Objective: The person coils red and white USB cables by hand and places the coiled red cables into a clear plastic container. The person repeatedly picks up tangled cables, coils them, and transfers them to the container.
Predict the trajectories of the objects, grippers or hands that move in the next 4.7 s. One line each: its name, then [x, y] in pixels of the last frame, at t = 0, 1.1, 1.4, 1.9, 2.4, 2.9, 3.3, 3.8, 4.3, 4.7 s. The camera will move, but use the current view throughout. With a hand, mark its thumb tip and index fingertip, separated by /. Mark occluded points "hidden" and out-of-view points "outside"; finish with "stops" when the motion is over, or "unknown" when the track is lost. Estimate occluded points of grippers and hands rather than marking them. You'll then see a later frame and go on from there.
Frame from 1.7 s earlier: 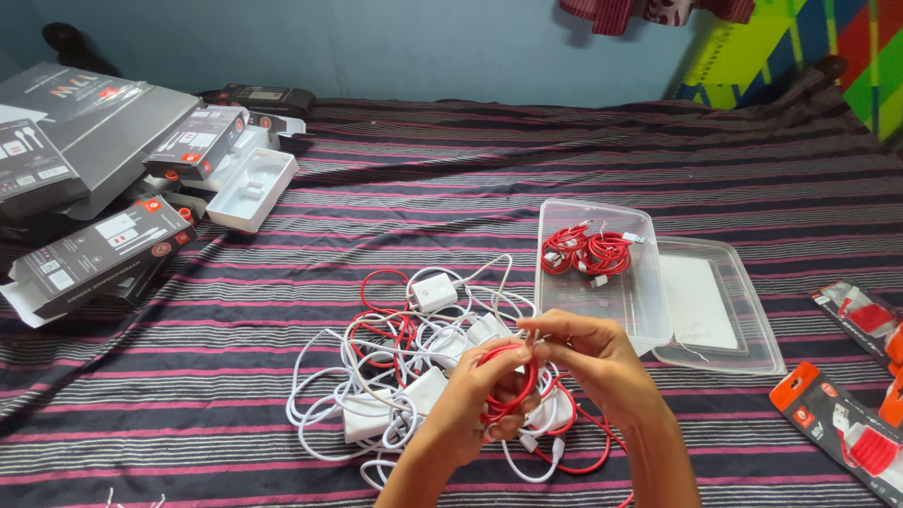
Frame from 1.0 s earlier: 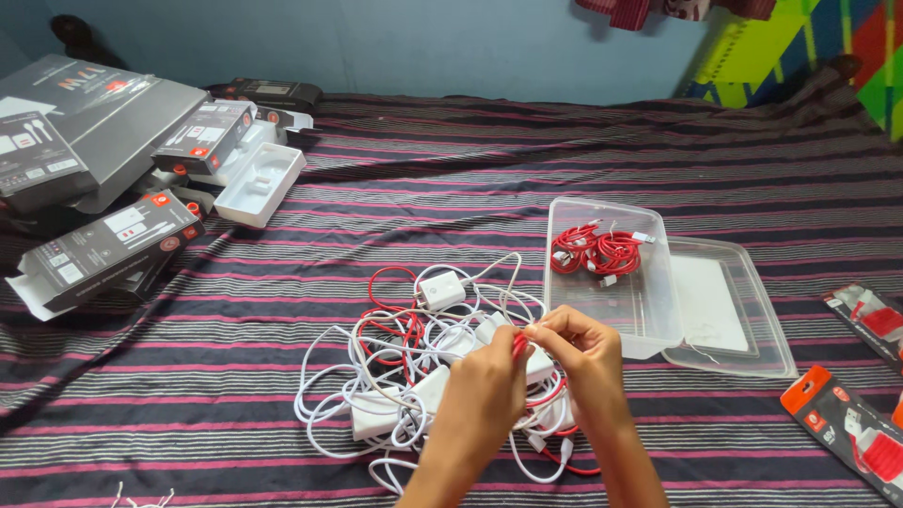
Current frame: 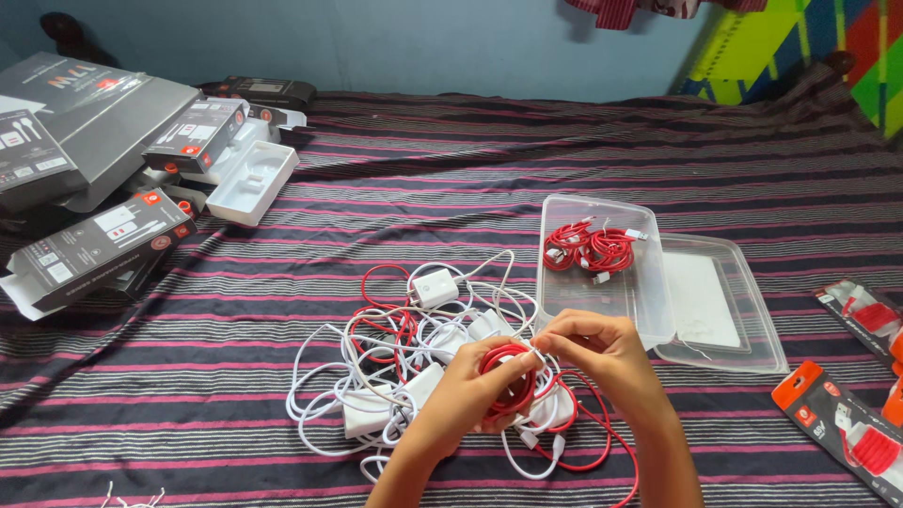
red USB cable: [508, 377] [510, 361] [495, 359] [505, 346] [520, 351] [507, 363] [508, 346] [504, 347] [507, 365] [510, 360]
left hand: [531, 359]/[531, 368] [530, 350]/[528, 340] [513, 337]/[524, 340] [510, 354]/[520, 324] [528, 351]/[523, 333] [523, 346]/[523, 340] [518, 343]/[512, 328] [521, 345]/[516, 333] [526, 346]/[527, 342] [528, 344]/[528, 341]
right hand: [543, 341]/[536, 346] [552, 326]/[537, 324] [544, 340]/[527, 326] [549, 321]/[542, 331] [562, 328]/[549, 321] [548, 325]/[535, 324] [552, 317]/[535, 320] [544, 321]/[535, 319] [557, 322]/[532, 309] [529, 330]/[529, 338]

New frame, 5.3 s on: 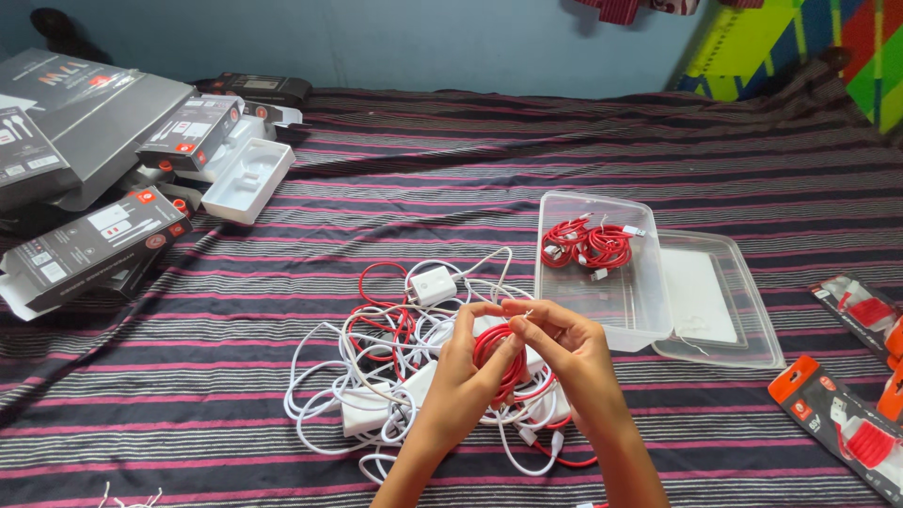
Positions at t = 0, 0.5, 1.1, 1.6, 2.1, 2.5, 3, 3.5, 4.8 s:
red USB cable: [499, 356] [533, 349] [500, 311] [491, 308] [510, 317] [505, 313] [501, 315] [502, 315] [491, 318]
left hand: [517, 338]/[504, 318] [529, 360]/[527, 333] [482, 322]/[489, 310] [483, 321]/[478, 310] [506, 334]/[501, 320] [504, 333]/[500, 320] [506, 336]/[500, 321] [506, 337]/[503, 319] [466, 321]/[462, 305]
right hand: [521, 324]/[507, 309] [553, 309]/[542, 305] [549, 306]/[523, 300] [527, 328]/[523, 317] [538, 314]/[539, 304] [529, 317]/[534, 314] [521, 324]/[522, 315] [529, 320]/[529, 310] [504, 328]/[507, 299]

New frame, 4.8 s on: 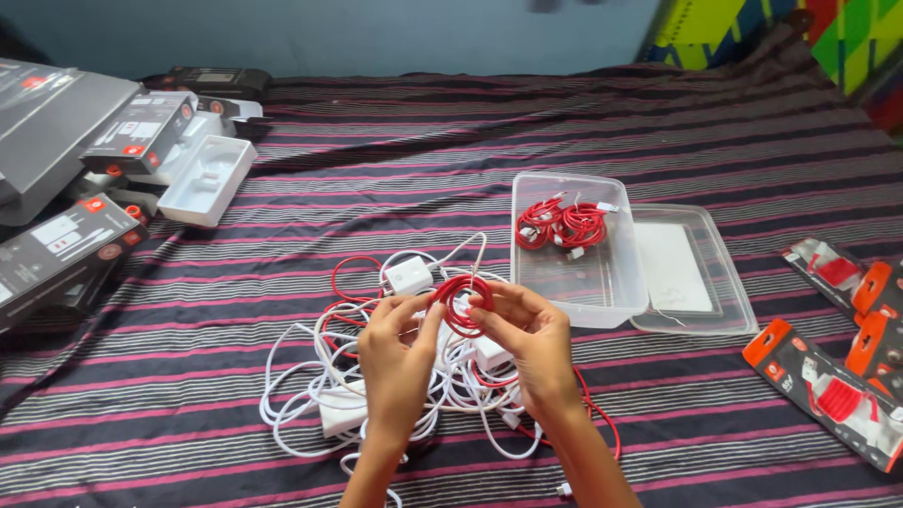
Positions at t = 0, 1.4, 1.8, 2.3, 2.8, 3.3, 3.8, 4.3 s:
red USB cable: [464, 305] [466, 306] [465, 308] [465, 332] [464, 323] [529, 287] [541, 210] [542, 209]
left hand: [439, 309]/[435, 293] [464, 322]/[447, 302] [468, 323]/[439, 291] [448, 314]/[449, 303] [449, 314]/[449, 300] [431, 304]/[417, 281] [369, 290]/[369, 275] [386, 294]/[388, 282]
right hand: [477, 314]/[480, 284] [486, 313]/[478, 287] [486, 315]/[479, 288] [485, 309]/[473, 302] [483, 315]/[470, 296] [537, 290]/[543, 268] [551, 214]/[543, 192] [619, 290]/[623, 273]

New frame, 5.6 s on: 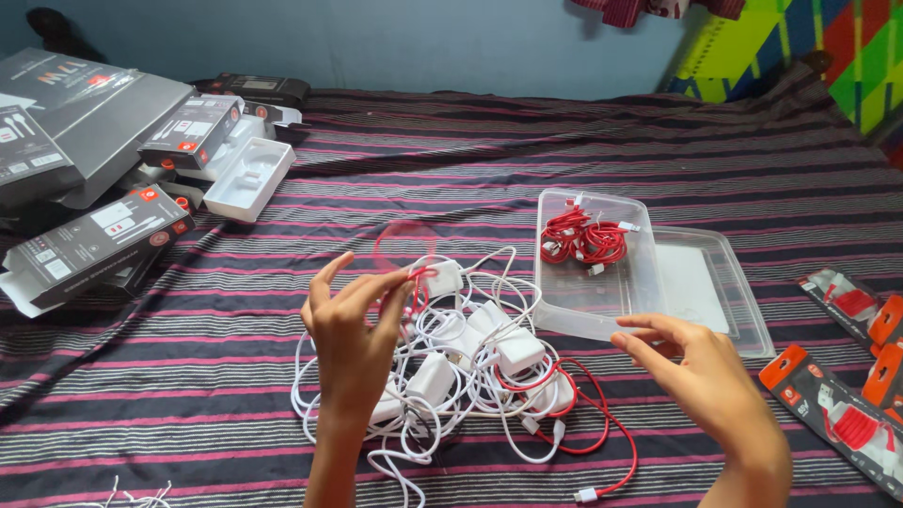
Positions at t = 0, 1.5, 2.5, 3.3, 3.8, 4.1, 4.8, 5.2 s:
red USB cable: [406, 275] [448, 272] [544, 315] [609, 314] [559, 319] [542, 307] [624, 319] [513, 328]
white USB cable: [389, 316] [389, 316] [389, 316] [365, 275] [357, 329] stops
left hand: [411, 288]/[407, 277] [316, 273]/[334, 266] [495, 332]/[494, 293] [370, 285]/[361, 277] [530, 342]/[508, 285] [527, 335]/[516, 320] [426, 302]/[429, 340] [450, 294]/[467, 327]
right hand: [616, 337]/[622, 323] [566, 293]/[557, 297] [590, 290]/[588, 316] [695, 280]/[702, 314] [611, 299]/[618, 335] [591, 308]/[576, 340] [862, 304]/[852, 320] [634, 301]/[616, 308]

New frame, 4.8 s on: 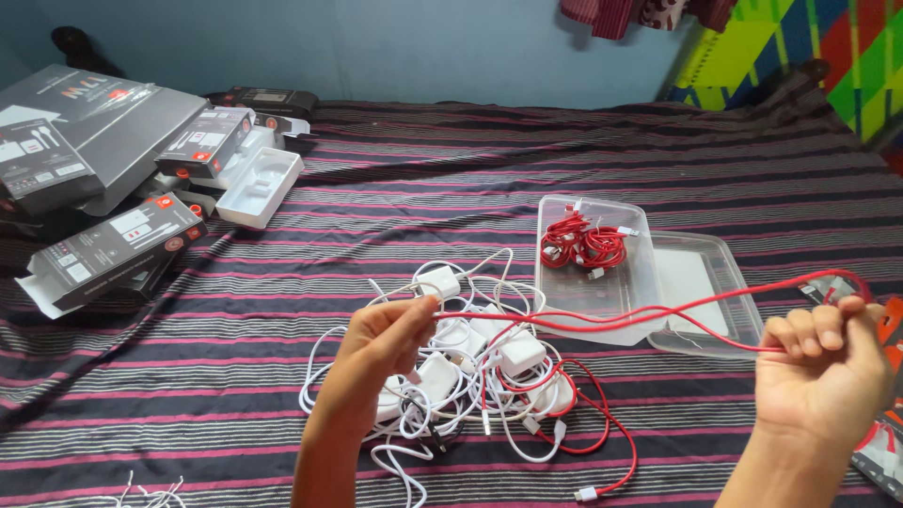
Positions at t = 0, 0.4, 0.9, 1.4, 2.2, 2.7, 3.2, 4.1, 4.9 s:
red USB cable: [621, 319] [513, 328] [525, 334] [514, 314] [516, 329] [491, 310] [484, 317] [451, 319] [504, 321]
left hand: [429, 302]/[432, 339] [452, 295]/[469, 326] [499, 325]/[533, 326] [477, 312]/[477, 271] [488, 351]/[527, 336] [473, 305]/[497, 320] [469, 304]/[498, 327] [421, 281]/[456, 281] [499, 322]/[509, 329]
right hand: [854, 305]/[844, 320] [631, 302]/[614, 309] [536, 325]/[516, 290] [478, 369]/[481, 370] [539, 318]/[538, 303] [516, 297]/[494, 278] [513, 311]/[492, 298] [444, 382]/[447, 361] [494, 378]/[504, 366]

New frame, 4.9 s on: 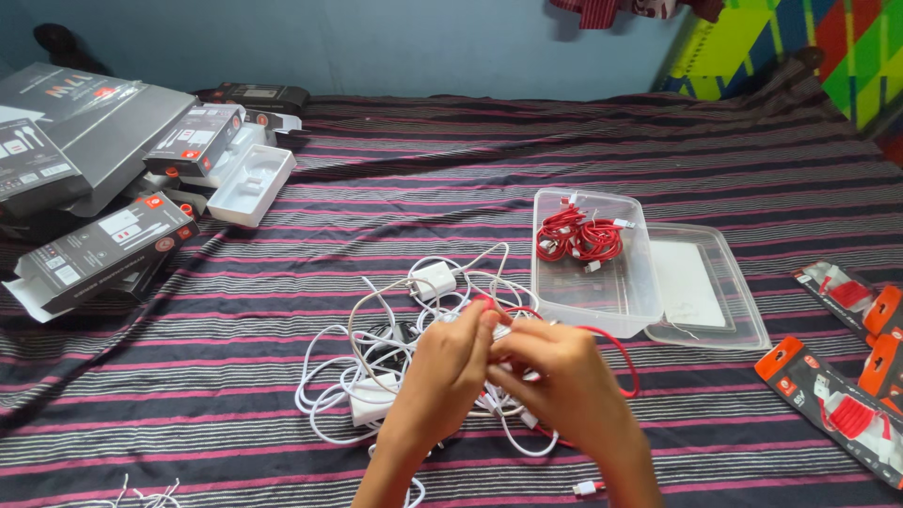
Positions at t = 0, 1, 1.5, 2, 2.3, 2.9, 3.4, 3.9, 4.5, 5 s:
red USB cable: [494, 313] [426, 289] [442, 294] [512, 324] [517, 324] [500, 315] [425, 282] [475, 311] [439, 319] [446, 308]
left hand: [489, 315]/[500, 322] [394, 283]/[434, 298] [465, 304]/[462, 303] [504, 327]/[517, 360] [506, 325]/[518, 359] [488, 310]/[501, 339] [438, 280]/[460, 267] [497, 325]/[488, 335] [475, 331]/[445, 345] [450, 307]/[456, 345]
right hand: [485, 372]/[495, 360] [481, 312]/[473, 294] [477, 355]/[475, 341] [538, 307]/[537, 300] [536, 299]/[538, 288] [527, 290]/[519, 276] [463, 372]/[455, 353] [494, 353]/[504, 340] [505, 312]/[502, 301] [497, 291]/[481, 278]

